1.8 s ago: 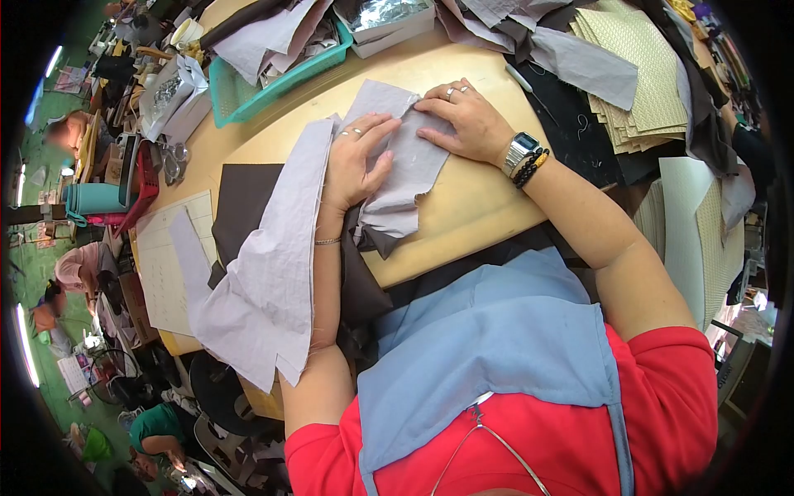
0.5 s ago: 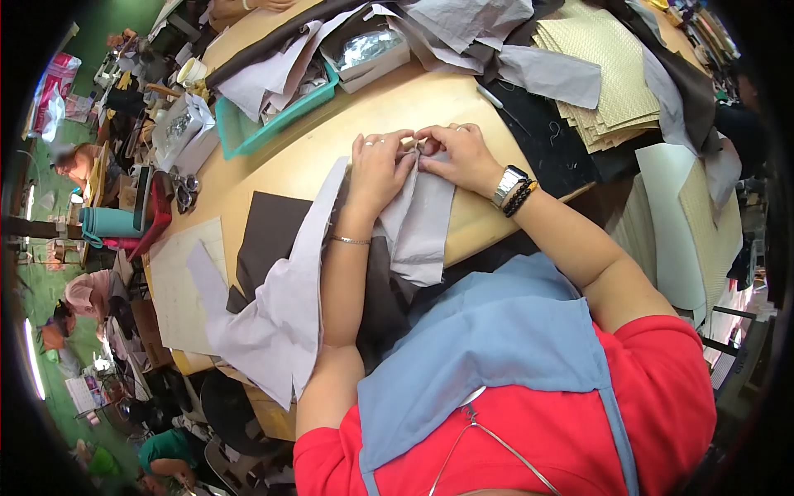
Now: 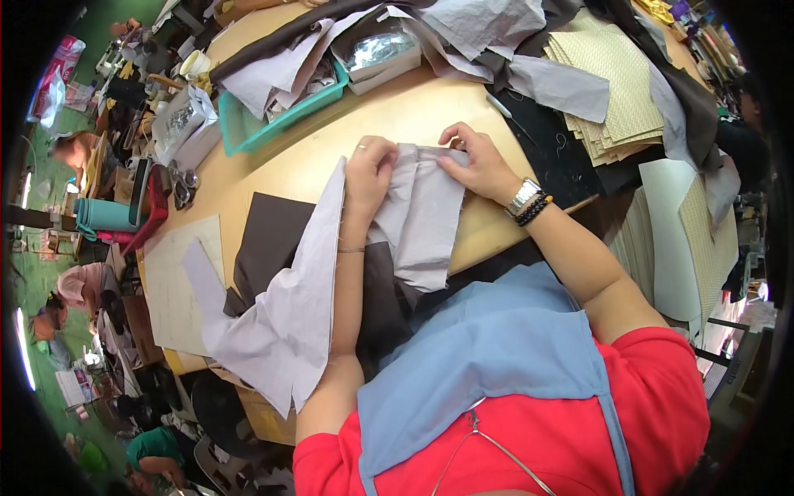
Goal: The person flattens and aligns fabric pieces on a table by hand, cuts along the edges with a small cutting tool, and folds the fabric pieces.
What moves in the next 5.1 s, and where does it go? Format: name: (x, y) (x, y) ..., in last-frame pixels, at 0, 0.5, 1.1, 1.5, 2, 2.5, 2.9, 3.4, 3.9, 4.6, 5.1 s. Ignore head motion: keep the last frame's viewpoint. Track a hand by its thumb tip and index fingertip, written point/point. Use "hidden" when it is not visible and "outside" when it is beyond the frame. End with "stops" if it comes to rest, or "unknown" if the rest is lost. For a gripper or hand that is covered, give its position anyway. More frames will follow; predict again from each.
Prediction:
left hand: (397, 158)/(398, 156) (420, 167)/(413, 160) (419, 169)/(412, 161) (419, 153)/(408, 155) (420, 155)/(406, 159) (418, 159)/(410, 159) (416, 156)/(409, 156) (412, 154)/(408, 155) (419, 162)/(411, 160) (417, 163)/(408, 159) (403, 176)/(400, 168)
right hand: (438, 165)/(439, 149) (448, 170)/(441, 173) (447, 170)/(436, 164) (447, 168)/(433, 159) (447, 168)/(434, 159) (449, 168)/(427, 152) (448, 169)/(428, 155) stops

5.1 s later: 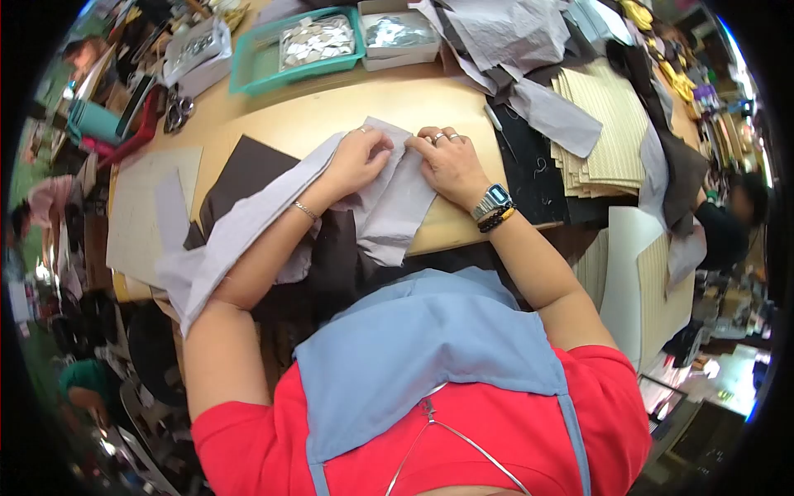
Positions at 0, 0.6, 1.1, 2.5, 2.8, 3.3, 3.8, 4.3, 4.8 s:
lavender and dark brown sewn fabric piece: (292, 198) (285, 220) (284, 223) (282, 220) stops
left hand: (387, 155)/(386, 147) (374, 188)/(377, 164) (376, 188)/(378, 165) (391, 199)/(394, 166) (400, 194)/(399, 159) (404, 196)/(398, 152) (401, 196)/(396, 156) (395, 199)/(394, 165) (382, 215)/(383, 193)
right hand: (427, 159)/(413, 144) (410, 143)/(407, 138) (412, 150)/(405, 147) (417, 166)/(403, 158) (421, 157)/(410, 145) (421, 157)/(409, 140) (421, 155)/(409, 137) (418, 163)/(402, 148) (417, 166)/(402, 153)

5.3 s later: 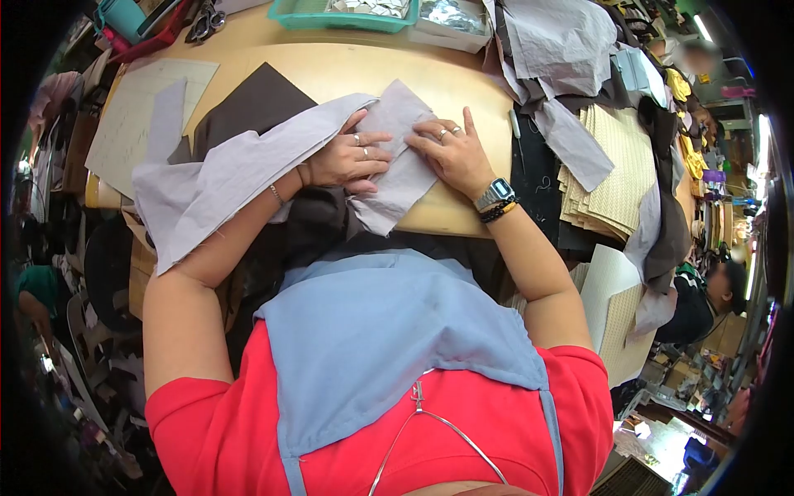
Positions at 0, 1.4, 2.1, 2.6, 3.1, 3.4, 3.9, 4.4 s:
lavender and dark brown sewn fabric piece: (283, 159) (275, 162) (279, 175) (274, 182) (272, 185) (277, 180) (286, 181) (286, 185)
left hand: (373, 189)/(382, 168) (348, 219)/(352, 193) (331, 235)/(342, 199) (327, 237)/(337, 200) (323, 235)/(330, 200) (323, 232)/(336, 199) stops
right hand: (426, 150)/(411, 136) (412, 168)/(397, 153) (399, 202)/(375, 174) (375, 207)/(357, 191) (367, 218)/(347, 201) (377, 213)/(356, 191) (407, 180)/(405, 150) (398, 187)/(393, 158)

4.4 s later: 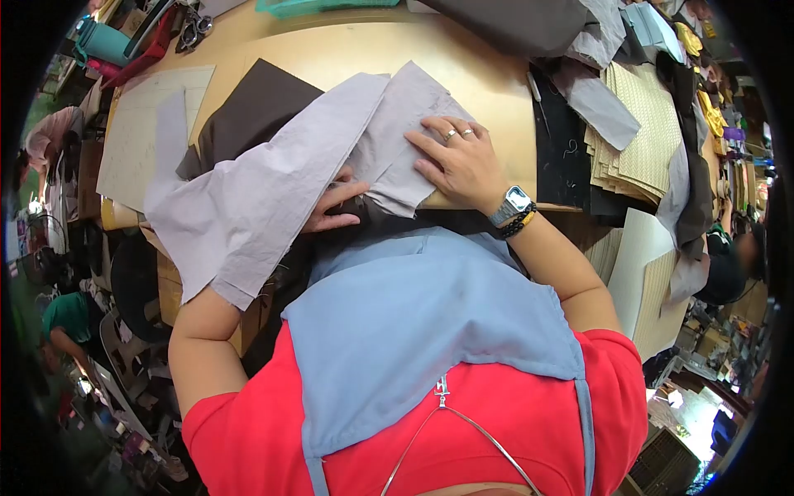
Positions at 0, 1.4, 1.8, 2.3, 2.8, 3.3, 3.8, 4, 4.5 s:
lavender and dark brown sewn fabric piece: (301, 176) (305, 176) (302, 173) (296, 157) (271, 138) (316, 129) (267, 117) (322, 109) (394, 114)
left hand: (348, 223)/(360, 185) (358, 214)/(366, 176) (357, 216)/(369, 176) (363, 194)/(371, 161) (450, 182)/(471, 120) (298, 138)/(287, 124) (148, 91)/(196, 49) (201, 138)/(238, 111) (358, 191)/(353, 171)
right hand: (419, 165)/(410, 134) (410, 186)/(405, 145) (418, 171)/(415, 125) (444, 115)/(450, 75) (430, 179)/(432, 144) (390, 197)/(388, 169) (465, 130)/(473, 84) (500, 119)/(496, 83) (394, 210)/(399, 146)

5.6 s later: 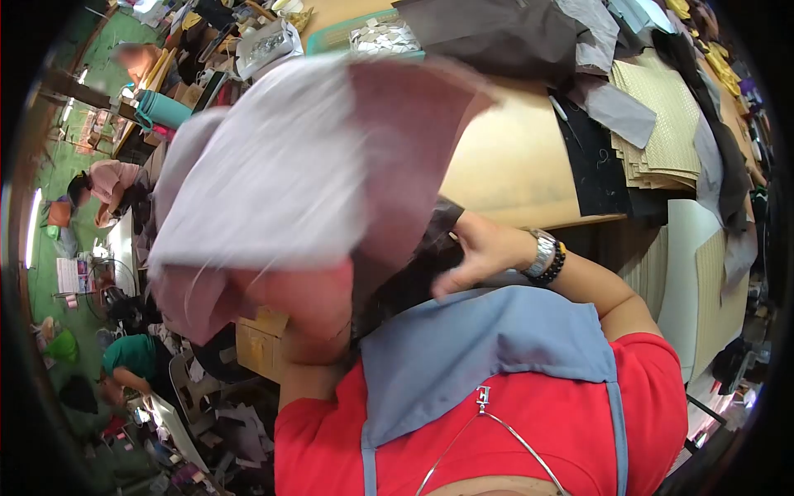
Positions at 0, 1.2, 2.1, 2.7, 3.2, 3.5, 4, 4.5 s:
lavender and dark brown sewn fabric piece: (310, 205) (399, 175) (398, 163) (390, 166) (394, 162) (402, 176) (246, 255) (423, 210)
left hand: (219, 206)/(215, 134) (449, 207)/(448, 187) (467, 186)/(493, 178) (465, 170)/(472, 165) (430, 159)/(428, 152) (369, 141)/(358, 133) (128, 238)/(124, 239) (428, 64)/(423, 74)
right hand: (437, 285)/(408, 218) (486, 170)/(491, 169) (477, 199)/(495, 172) (483, 182)/(472, 154) (488, 170)/(488, 153) (461, 210)/(444, 189) (234, 392)/(197, 379) (404, 194)/(402, 198)

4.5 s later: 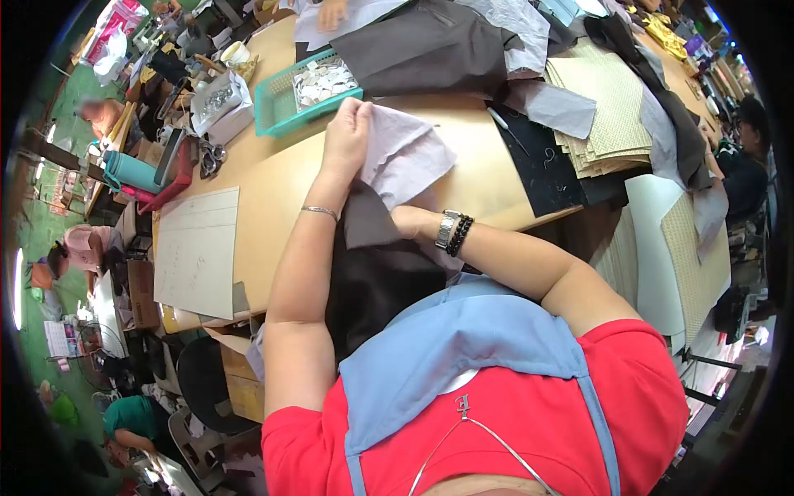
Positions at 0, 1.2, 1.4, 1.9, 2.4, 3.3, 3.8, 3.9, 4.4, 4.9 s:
lavender and dark brown sewn fabric piece: (378, 242) (403, 246) (403, 253) stops
small gray craft knife: (499, 120) (499, 120) (499, 120) (500, 120) (462, 146) (425, 179) (419, 189) (419, 190) (417, 188) (413, 186)
left hand: (363, 101)/(360, 111) (413, 228)/(382, 181) (402, 243)/(370, 193) (401, 235)/(371, 191) (401, 232)/(377, 192) (400, 233)/(376, 197) (402, 233)/(373, 187) (401, 233)/(374, 189) (400, 234)/(379, 207) (401, 234)/(379, 206)
right hand: (357, 230)/(358, 233) (425, 206)/(419, 178) (426, 203)/(421, 174) (502, 130)/(510, 127) (452, 155)/(450, 148) (410, 193)/(412, 179) (406, 204)/(406, 192) (406, 205)/(406, 193) (403, 200)/(401, 189) (399, 201)/(398, 192)

